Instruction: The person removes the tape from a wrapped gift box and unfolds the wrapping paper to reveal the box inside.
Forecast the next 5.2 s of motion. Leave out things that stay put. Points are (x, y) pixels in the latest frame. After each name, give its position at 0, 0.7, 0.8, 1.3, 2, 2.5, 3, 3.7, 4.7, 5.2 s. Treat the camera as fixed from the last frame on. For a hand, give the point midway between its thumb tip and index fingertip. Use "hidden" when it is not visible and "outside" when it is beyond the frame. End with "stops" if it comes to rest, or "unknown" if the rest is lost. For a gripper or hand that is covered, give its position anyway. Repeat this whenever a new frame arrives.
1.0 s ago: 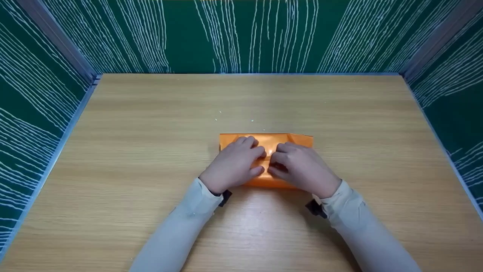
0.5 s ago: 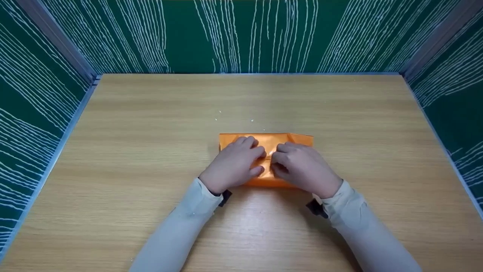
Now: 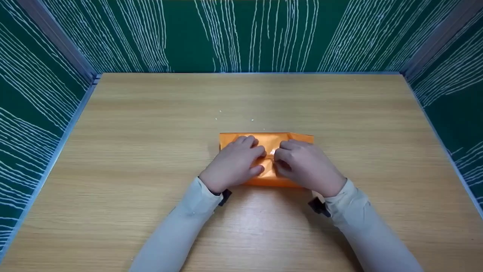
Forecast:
orange wrapping paper with pale yellow inside: (268, 159) (268, 160) (268, 160) (269, 160) (270, 159) (270, 155) (265, 151) (266, 150) (265, 190) (262, 178)
red gift box: hidden hidden hidden hidden hidden hidden hidden hidden (263, 158) (259, 147)
left hand: (272, 161) (272, 161) (272, 160) (271, 157) (273, 152) (276, 144) (246, 127) (244, 144) (246, 168) (245, 161)
right hand: (288, 162) (291, 154) (294, 157) (294, 163) (296, 151) (306, 140) (306, 147) (311, 141) (310, 158) (303, 161)

